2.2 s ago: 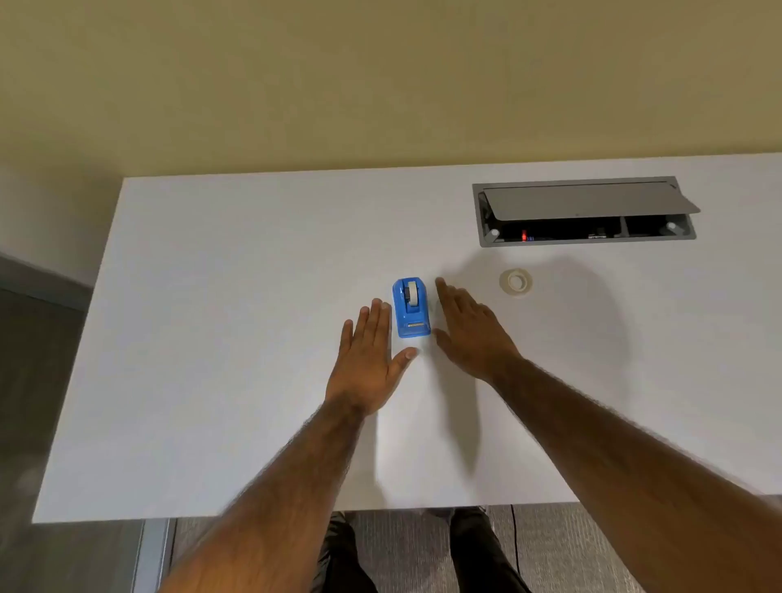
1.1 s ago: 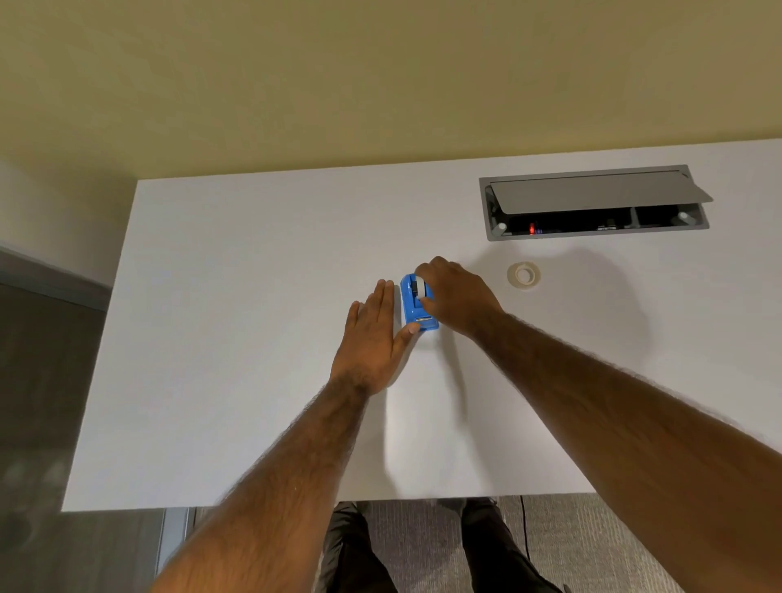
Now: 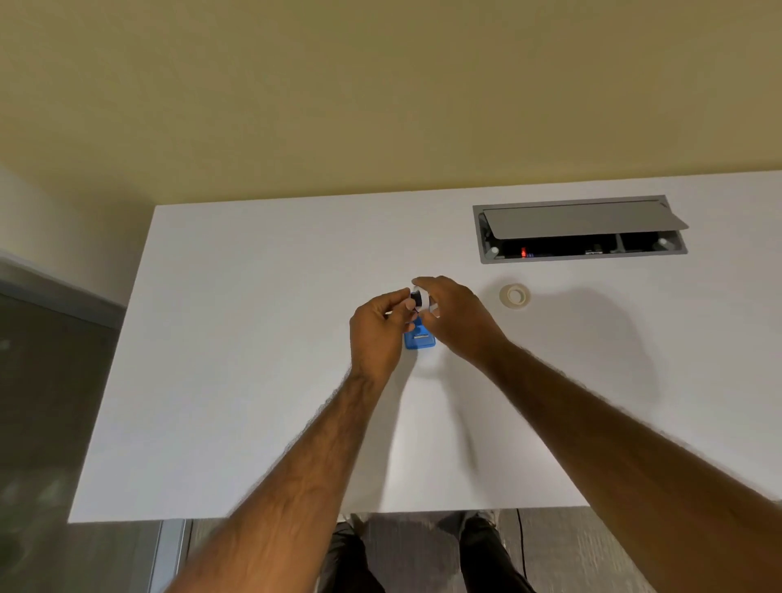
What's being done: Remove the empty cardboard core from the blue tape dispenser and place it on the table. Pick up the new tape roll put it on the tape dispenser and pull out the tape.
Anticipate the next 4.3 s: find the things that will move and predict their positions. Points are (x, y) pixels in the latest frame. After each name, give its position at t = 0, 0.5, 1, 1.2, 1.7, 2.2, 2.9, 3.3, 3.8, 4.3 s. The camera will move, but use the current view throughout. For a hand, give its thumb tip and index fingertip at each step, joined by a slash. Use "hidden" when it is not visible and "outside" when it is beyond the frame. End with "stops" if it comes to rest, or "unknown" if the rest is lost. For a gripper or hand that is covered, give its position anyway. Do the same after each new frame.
empty white cardboard tape core: (424, 298) (424, 282) (432, 282) (424, 269) (416, 267) (423, 274) (410, 246) stops
black plastic spindle: (417, 298) (422, 285) (430, 276) (433, 272) (426, 271) (439, 281) (469, 298) (473, 306) (465, 292) (436, 292)
left hand: (406, 303)/(411, 292) (414, 287)/(415, 275) (421, 268)/(423, 276) (426, 271)/(419, 274) (412, 270)/(416, 271) (421, 284)/(415, 279) (414, 257)/(406, 242) (413, 262)/(405, 245) (429, 270)/(431, 263) (432, 299)/(434, 286)
right hand: (426, 309)/(418, 280) (438, 287)/(432, 264) (444, 273)/(435, 260) (437, 277)/(435, 261) (430, 274)/(428, 260) (438, 291)/(441, 280) (470, 304)/(469, 297) (472, 310)/(473, 303) (466, 300)/(466, 292) (443, 299)/(436, 288)

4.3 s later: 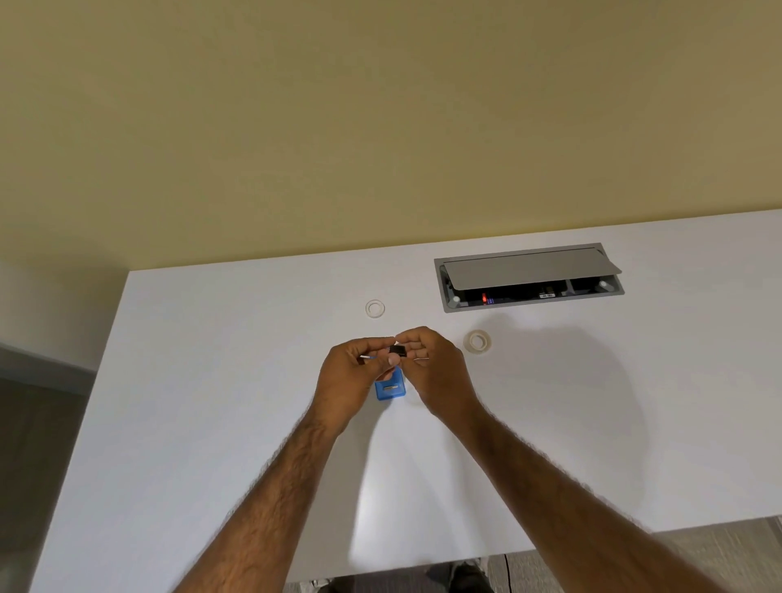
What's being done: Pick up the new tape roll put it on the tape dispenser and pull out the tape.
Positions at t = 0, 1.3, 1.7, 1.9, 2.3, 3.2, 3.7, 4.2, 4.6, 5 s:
black plastic spindle: (398, 351) (378, 352) (384, 341) (385, 330) (385, 333) (392, 343) (390, 347) (388, 352) (388, 351) (381, 352)
roll of clear tape: (478, 341) (467, 350) (425, 340) (408, 325) (398, 330) (398, 340) (398, 342) (395, 352) (397, 350) (390, 351)
left hand: (394, 358)/(396, 345) (373, 358)/(373, 345) (380, 347)/(380, 333) (381, 336)/(380, 321) (380, 337)/(380, 320) (383, 355)/(386, 337) (384, 356)/(388, 345) (373, 363)/(378, 346) (373, 373)/(372, 364) (367, 383)/(373, 372)
right hand: (405, 357)/(398, 346) (472, 360)/(471, 350) (420, 352)/(420, 326) (403, 339)/(405, 304) (394, 347)/(390, 304) (395, 361)/(394, 321) (393, 368)/(391, 329) (396, 372)/(387, 339) (400, 361)/(389, 339) (392, 362)/(383, 341)

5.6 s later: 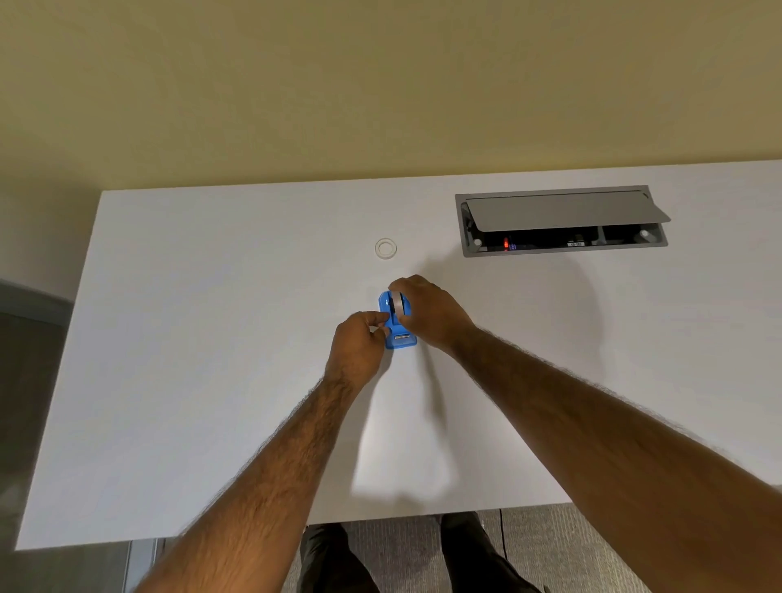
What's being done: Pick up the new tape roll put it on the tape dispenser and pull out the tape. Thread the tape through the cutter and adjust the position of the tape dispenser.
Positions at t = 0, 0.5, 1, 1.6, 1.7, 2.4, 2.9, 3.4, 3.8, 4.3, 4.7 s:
left hand: (377, 328)/(382, 318) (377, 332)/(382, 320) (399, 320)/(391, 296) (386, 313)/(389, 298) (381, 315)/(386, 302) (382, 324)/(387, 299) (381, 322)/(386, 292) (378, 332)/(384, 301) stops
right hand: (402, 314)/(395, 290) (403, 317)/(397, 284) (405, 312)/(395, 294) (391, 316)/(391, 301) (393, 318)/(390, 301) (390, 314)/(392, 293) (394, 309)/(398, 306) (393, 315)/(395, 294) stops

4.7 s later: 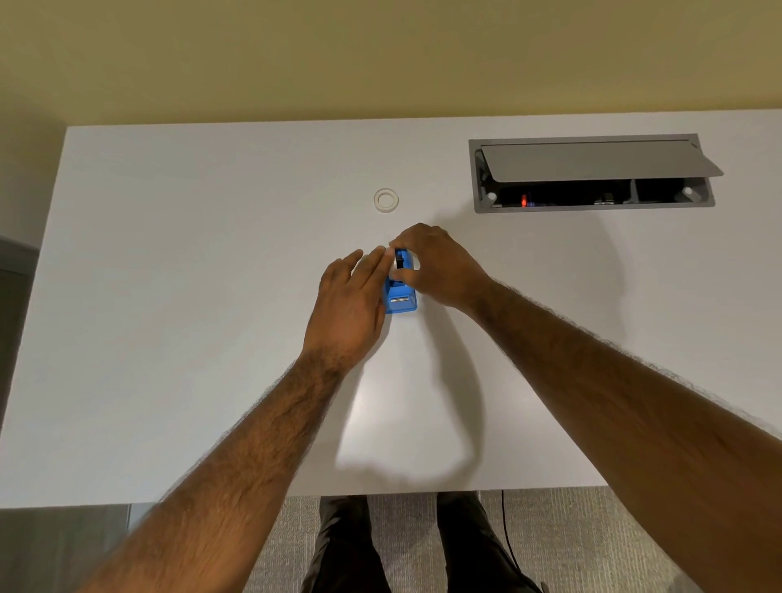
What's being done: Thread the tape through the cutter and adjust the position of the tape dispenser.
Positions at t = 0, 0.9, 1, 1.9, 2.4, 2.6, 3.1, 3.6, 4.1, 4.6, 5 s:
left hand: (371, 295)/(380, 255) (373, 292)/(377, 251) (374, 293)/(377, 251) (376, 298)/(379, 252) (374, 297)/(380, 259) (382, 272)/(385, 270) (380, 262)/(384, 261) (379, 263)/(388, 268) (379, 262)/(382, 258) (377, 262)/(382, 269) (382, 259)/(384, 268)

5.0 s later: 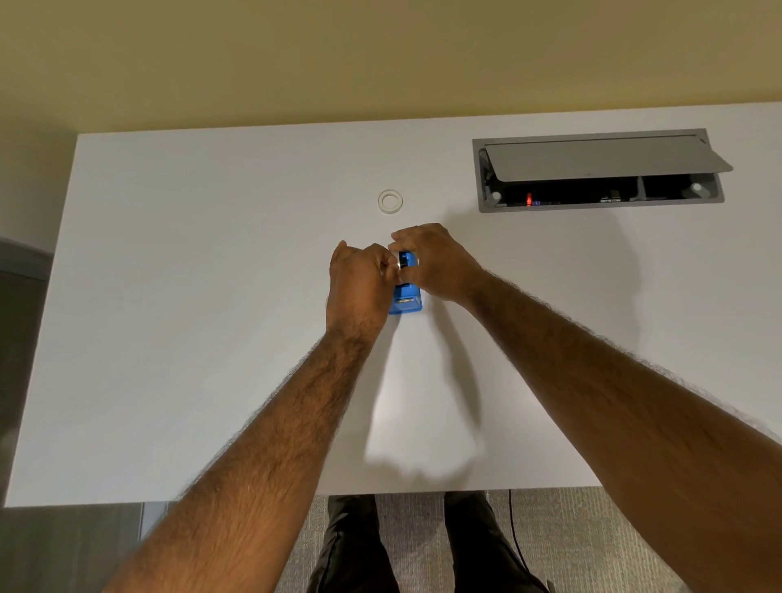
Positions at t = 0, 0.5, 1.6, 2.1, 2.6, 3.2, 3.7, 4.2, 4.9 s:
left hand: (386, 260)/(388, 269) (386, 261)/(388, 270) (374, 274)/(381, 289) (374, 263)/(380, 273) (386, 256)/(384, 262) (380, 260)/(380, 275) (378, 275)/(382, 261) (379, 256)/(390, 246) (386, 257)/(393, 248)
right hand: (396, 273)/(397, 254) (394, 272)/(395, 252) (395, 278)/(394, 249) (396, 276)/(395, 254) (390, 273)/(394, 255) (395, 272)/(397, 257) (395, 277)/(398, 246) (401, 278)/(400, 243) (437, 291)/(435, 305)

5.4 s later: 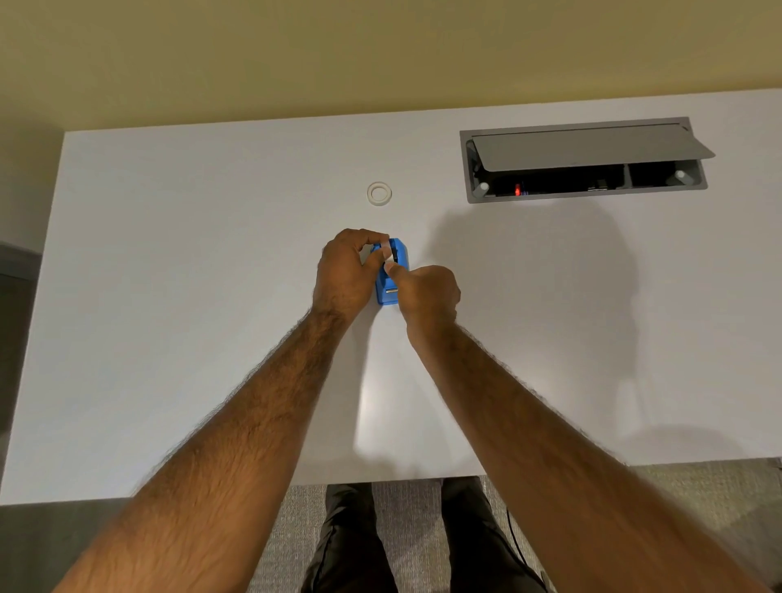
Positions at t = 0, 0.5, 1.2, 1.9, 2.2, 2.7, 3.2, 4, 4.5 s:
left hand: (379, 248)/(382, 239) (376, 245)/(383, 238) (372, 253)/(378, 238) (373, 256)/(376, 236) (377, 269)/(374, 239) (381, 263)/(377, 241) (375, 264)/(375, 241) stops
right hand: (390, 256)/(406, 287) (400, 260)/(404, 277) (409, 268)/(403, 286) (394, 255)/(392, 274) (396, 266)/(394, 277) (398, 274)/(393, 284) (403, 284)/(397, 294) (398, 297)/(396, 304) (399, 295)/(395, 304)

